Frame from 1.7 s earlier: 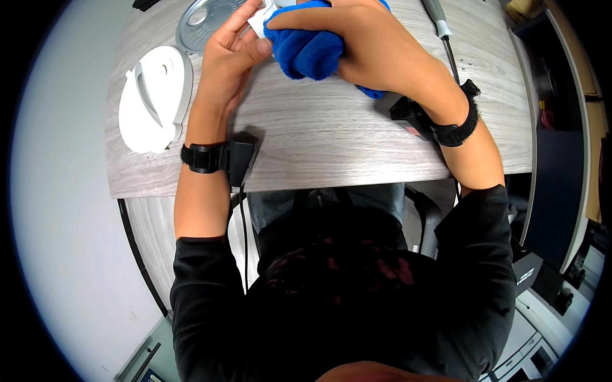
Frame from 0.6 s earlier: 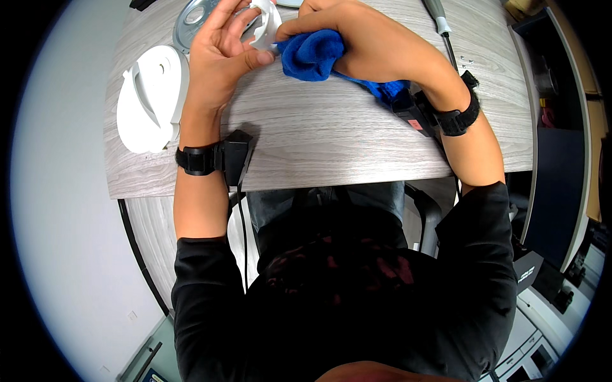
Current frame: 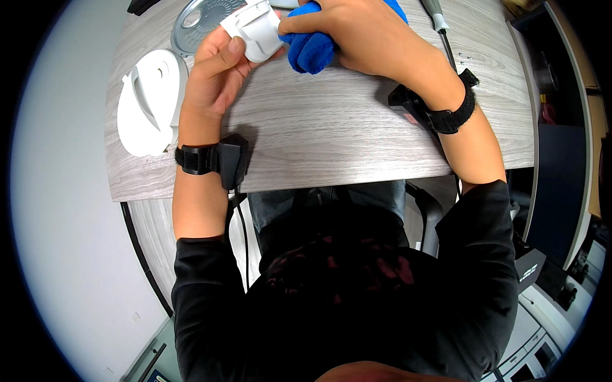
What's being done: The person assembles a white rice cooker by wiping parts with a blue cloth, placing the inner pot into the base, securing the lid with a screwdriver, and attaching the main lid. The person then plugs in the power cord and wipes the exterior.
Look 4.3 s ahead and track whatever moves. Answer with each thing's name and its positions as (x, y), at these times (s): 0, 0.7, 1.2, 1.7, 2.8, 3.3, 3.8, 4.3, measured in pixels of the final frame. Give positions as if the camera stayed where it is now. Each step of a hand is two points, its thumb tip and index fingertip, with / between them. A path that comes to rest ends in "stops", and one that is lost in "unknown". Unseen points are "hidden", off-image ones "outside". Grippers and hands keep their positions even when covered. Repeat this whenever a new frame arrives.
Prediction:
blue cloth: (311, 46) (298, 46) (296, 44) (287, 46) (302, 24) (325, 16) (333, 17) (337, 19)
small white plastic hinge cover: (255, 31) (252, 24) (243, 21) (238, 18) (268, 39) (271, 37) (268, 25) (267, 22)
left hand: (228, 33)/(252, 6) (214, 23)/(246, 4) (215, 25)/(238, 3) (217, 24)/(240, 6) (254, 40)/(259, 9) (242, 46)/(272, 15) (239, 31)/(263, 12) (236, 29)/(259, 7)
right hand: (318, 32)/(289, 27) (320, 37)/(285, 24) (310, 38)/(279, 16) (304, 37)/(270, 18) (312, 17)/outside (329, 18)/outside (347, 14)/outside (346, 16)/outside

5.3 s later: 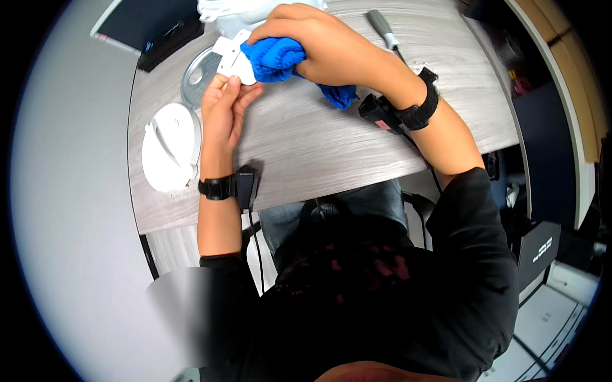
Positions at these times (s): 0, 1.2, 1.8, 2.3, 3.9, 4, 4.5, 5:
blue cloth: (279, 59) (487, 73) (493, 69) (473, 64) stops
small white plastic hinge cover: (235, 59) (417, 36) stops
round metal inner lid: (201, 76) (201, 76) (201, 76) (201, 76) (212, 72) (214, 71) (181, 59) outside
white rice cooker body: (251, 13) (251, 13) (251, 13) (261, 11) (294, 24) stops
left hand: (232, 74)/(240, 76) (409, 49)/(406, 45) (400, 50)/(399, 46) (235, 24)/(195, 9) (231, 91)/(226, 91) (232, 88)/(227, 89) (202, 112)/(190, 99) (240, 26)/(231, 8)
right hand: (287, 55)/(250, 46) (439, 54)/(432, 36) (446, 54)/(431, 31) (298, 30)/outside (240, 83)/(249, 83) (236, 77)/(242, 83) (208, 67)/(212, 65) outside

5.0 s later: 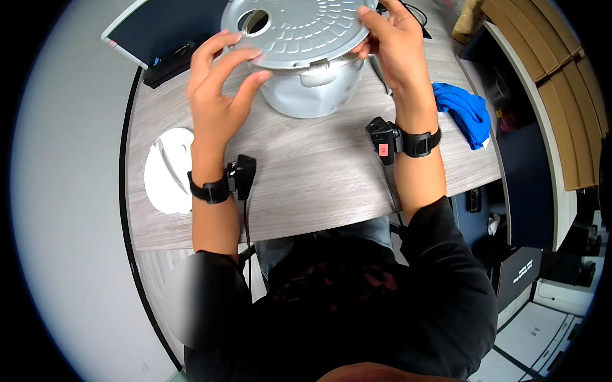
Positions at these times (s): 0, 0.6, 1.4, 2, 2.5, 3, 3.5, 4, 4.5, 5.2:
grey-handled screwdriver: (382, 76) (382, 76) (382, 76) (382, 76) (390, 89) (388, 87) (437, 90) (459, 116) (435, 100) (344, 35)
small metal screw: (427, 151) (427, 151) (427, 151) (427, 151) (427, 151) (427, 151) (427, 151) (424, 149) (396, 136) (314, 106)
left hand: (261, 69)/(256, 51) (278, 68)/(272, 51) (269, 71)/(269, 52) (263, 69)/(266, 45) (277, 73)/(280, 65) (343, 126)/(351, 118) (388, 147)/(391, 140) (418, 152)/(421, 144) (391, 139)/(394, 138) (310, 112)/(311, 92)
right hand: (360, 12)/outside (359, 22)/(360, 11) (351, 31)/(361, 14) (351, 25)/(361, 16) (380, 70)/(395, 66) (378, 85)/(394, 86) (441, 72)/(442, 77) (464, 101)/(464, 103) (438, 81)/(437, 82) outside

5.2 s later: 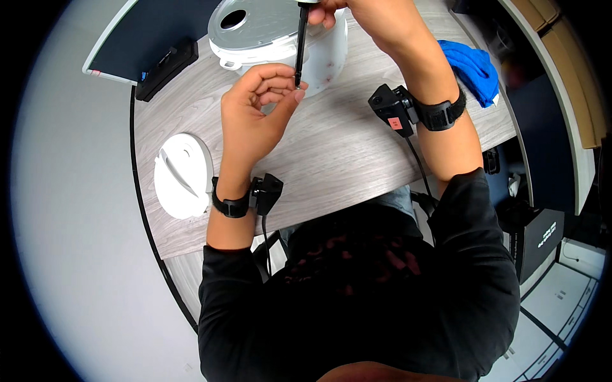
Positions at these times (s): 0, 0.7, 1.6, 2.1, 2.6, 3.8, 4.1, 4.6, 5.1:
grey-handled screwdriver: (305, 8) (298, 0) (289, 7) outside outside outside outside outside outside
small metal screw: (297, 88) (293, 82) (294, 91) (248, 42) (254, 41) hidden hidden hidden hidden
left hand: (299, 94)/(295, 73) (296, 88)/(292, 66) (297, 93)/(293, 67) (256, 45)/(242, 26) (263, 46)/(251, 27) (263, 32)/(263, 31) (263, 32)/(261, 31) (267, 32)/(258, 33) (258, 30)/(257, 26)
right hand: outside outside outside outside outside outside outside (187, 2)/outside outside

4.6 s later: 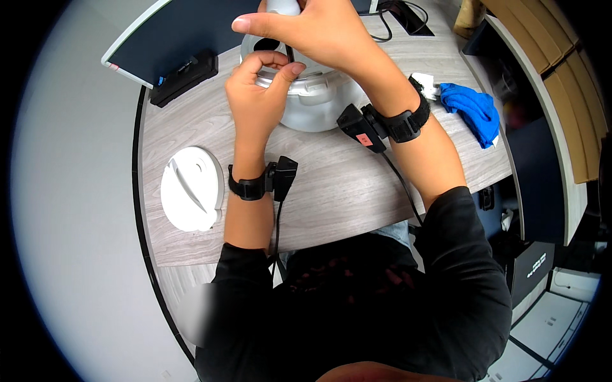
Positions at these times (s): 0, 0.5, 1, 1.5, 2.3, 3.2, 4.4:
round metal inner lid: (301, 52) (301, 52) (301, 52) (301, 52) (301, 52) (308, 39) (313, 45)
white rice cooker body: (312, 96) (312, 96) (312, 96) (312, 96) (312, 96) (307, 93) (328, 86)
grey-handled screwdriver: (284, 11) (272, 11) (279, 26) (275, 25) (270, 39) (312, 65) (444, 91)
left hand: (300, 65)/(291, 63) (293, 62)/(292, 57) (290, 62)/(296, 57) (290, 58)/(293, 59) (290, 64)/(287, 48) (287, 100)/(253, 44) (376, 125)/(383, 112)
right hand: (236, 22)/outside (242, 20)/(262, 0) (250, 9)/outside (247, 5)/outside (233, 13)/outside (289, 68)/(305, 58) (437, 67)/(444, 67)

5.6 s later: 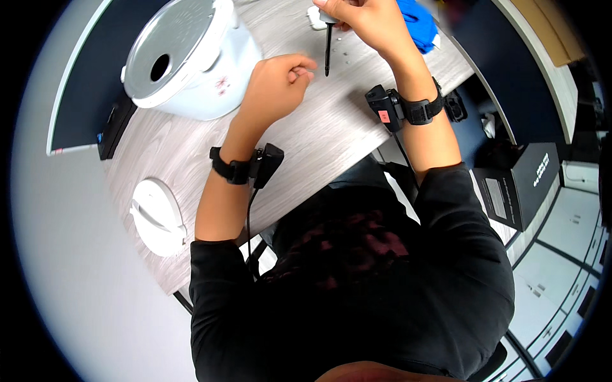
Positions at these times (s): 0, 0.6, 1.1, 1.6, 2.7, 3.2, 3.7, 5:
grey-handled screwdriver: (330, 20) (199, 42) (195, 41) (148, 45) (127, 44) (123, 47) (142, 57) (135, 56)
small metal screw: hidden (213, 109) (215, 113) (152, 108) (134, 92) (125, 96) hidden (125, 103)
left hand: (309, 76)/(310, 70) (235, 104)/(228, 92) (235, 105)/(226, 88) (187, 84)/(175, 66) (171, 68)/(165, 55) (168, 59)/(172, 54) (175, 58)/(171, 54) (162, 61)/(172, 48)
right hand: (314, 3)/outside (171, 27)/(177, 13) (165, 27)/(173, 13) (100, 24)/(113, 12) (89, 47)/(103, 14) (92, 48)/(93, 30) (90, 61)/(92, 23) (100, 63)/(112, 32)

